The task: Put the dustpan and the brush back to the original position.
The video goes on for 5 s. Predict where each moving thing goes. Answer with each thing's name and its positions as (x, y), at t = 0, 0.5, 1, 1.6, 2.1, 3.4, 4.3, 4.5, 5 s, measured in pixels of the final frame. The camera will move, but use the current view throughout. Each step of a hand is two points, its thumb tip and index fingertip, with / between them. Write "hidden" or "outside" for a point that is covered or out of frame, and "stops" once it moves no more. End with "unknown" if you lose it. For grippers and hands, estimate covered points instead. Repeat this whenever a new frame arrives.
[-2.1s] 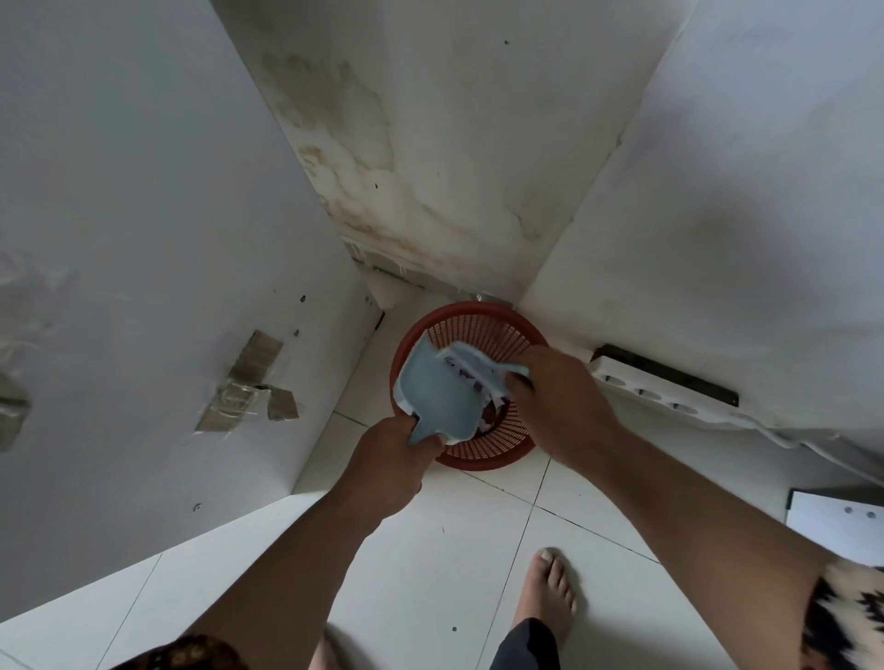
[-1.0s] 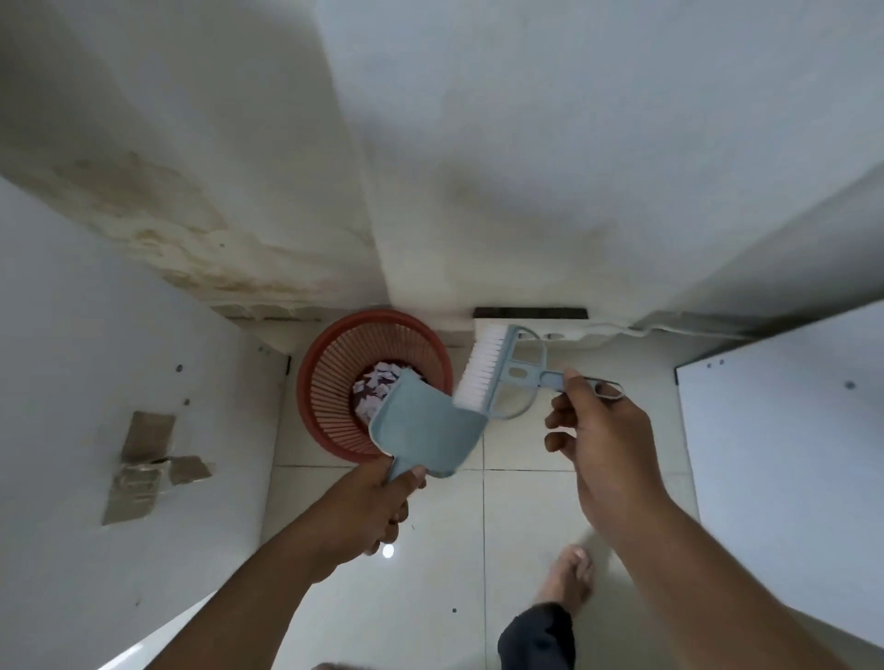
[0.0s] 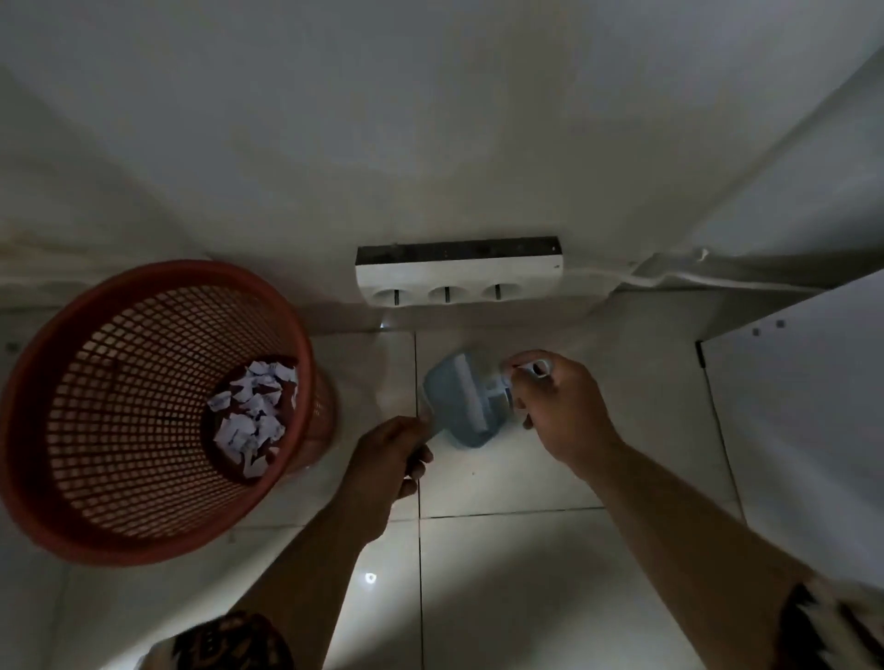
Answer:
small light blue dustpan: (460, 402) (435, 386) (435, 392) (446, 423) (429, 425) (403, 422) (404, 423) (400, 424) (219, 498)
small light blue hand brush with white bristles: (486, 390) (467, 376) (456, 385) (454, 411) (425, 399) (403, 376) stops
left hand: (430, 421)/(434, 432) (419, 383)/(371, 410) (428, 423)/(421, 427) (415, 421)/(393, 406) (384, 430)/(382, 432) (361, 463)/(363, 456) (364, 452)/(358, 456) (368, 459)/(358, 474) outside/(260, 641)
right hand: (512, 373)/(500, 372) (491, 349)/(477, 363) (475, 390)/(466, 375) (458, 389)/(461, 385) (429, 373)/(433, 374) (409, 340)/(403, 334) (452, 419)/(456, 430) (448, 426)/(458, 436) unknown

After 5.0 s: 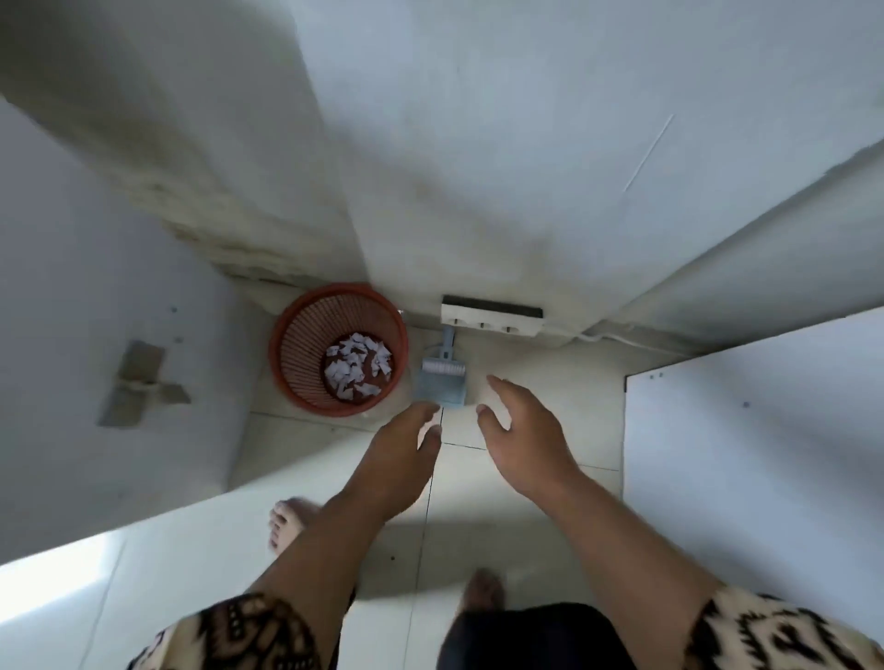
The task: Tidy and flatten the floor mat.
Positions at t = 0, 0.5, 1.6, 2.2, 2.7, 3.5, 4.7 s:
left hand: (436, 427)/(440, 411) outside unknown
right hand: (482, 408)/(486, 378) outside/(186, 590) unknown

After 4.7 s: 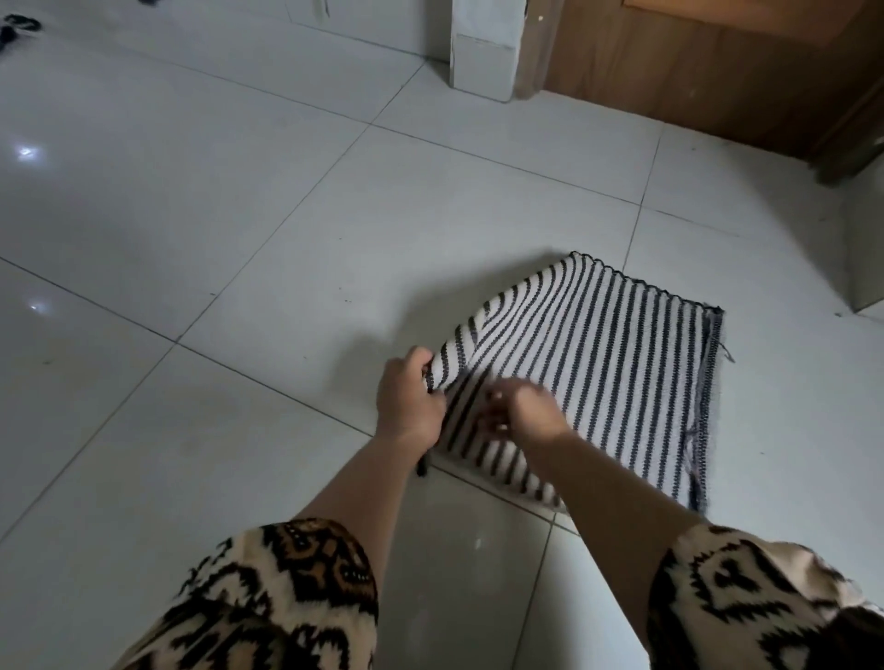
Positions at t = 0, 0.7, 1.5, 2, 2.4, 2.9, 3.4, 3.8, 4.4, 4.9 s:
black and white striped floor mat: (580, 387) (566, 417) (532, 394) (514, 365) (539, 359) (563, 403) (550, 423) (554, 414) (561, 409) (556, 402)
left hand: (436, 393)/(440, 372) (481, 457)/(469, 411) (418, 366)/(417, 359) (466, 388)/(443, 349) (446, 400)/(419, 358) (514, 430)/(533, 383) (526, 430)/(530, 367) (505, 344)/(510, 310) (528, 317)/(523, 274) (527, 316)/(520, 274)
right hand: (484, 389)/(477, 400) (519, 426)/(552, 423) (502, 281)/(503, 256) (496, 409)/(518, 372) (592, 399)/(610, 359) (579, 543)/(567, 477) (665, 431)/(688, 399) (642, 407)/(664, 376) (650, 330)/(672, 309) (693, 474)/(731, 447)

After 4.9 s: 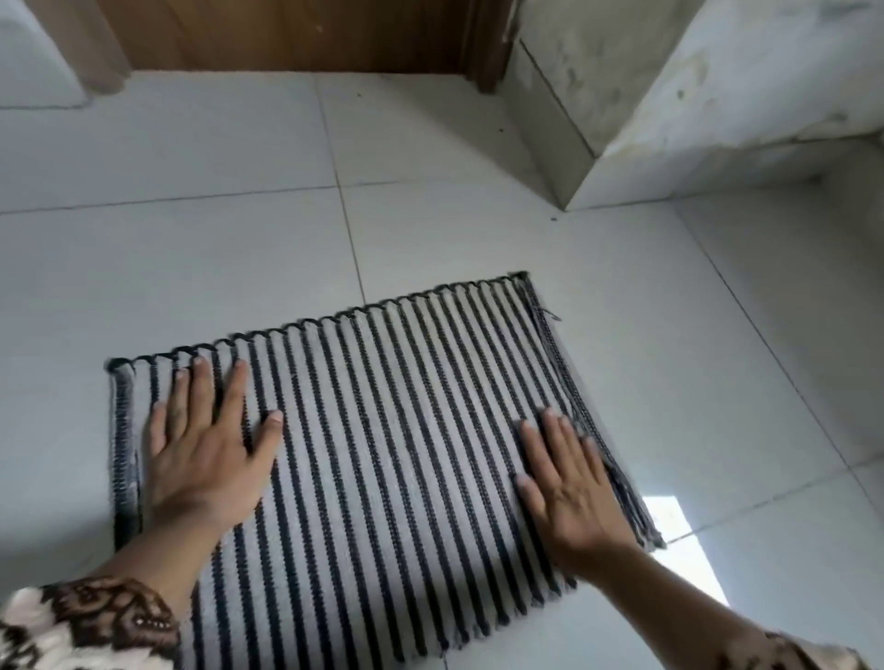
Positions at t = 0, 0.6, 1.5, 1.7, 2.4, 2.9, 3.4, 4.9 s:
black and white striped floor mat: (370, 477) (371, 483) (356, 407) (335, 369) (350, 235) (337, 147) (333, 140) (328, 140)
left hand: (270, 412)/(229, 360) (277, 423)/(228, 363) (284, 541)/(263, 461) (263, 480)/(244, 405) (295, 311)/(279, 256) (288, 213)/(272, 164) (281, 202)/(264, 155) (209, 175)/(167, 146)
right hand: (529, 471)/(543, 417) (539, 522)/(558, 464) (496, 457)/(532, 408) (452, 446)/(484, 386) (443, 295)/(475, 256) (422, 201)/(449, 170) (421, 187)/(446, 166) (415, 187)/(436, 172)

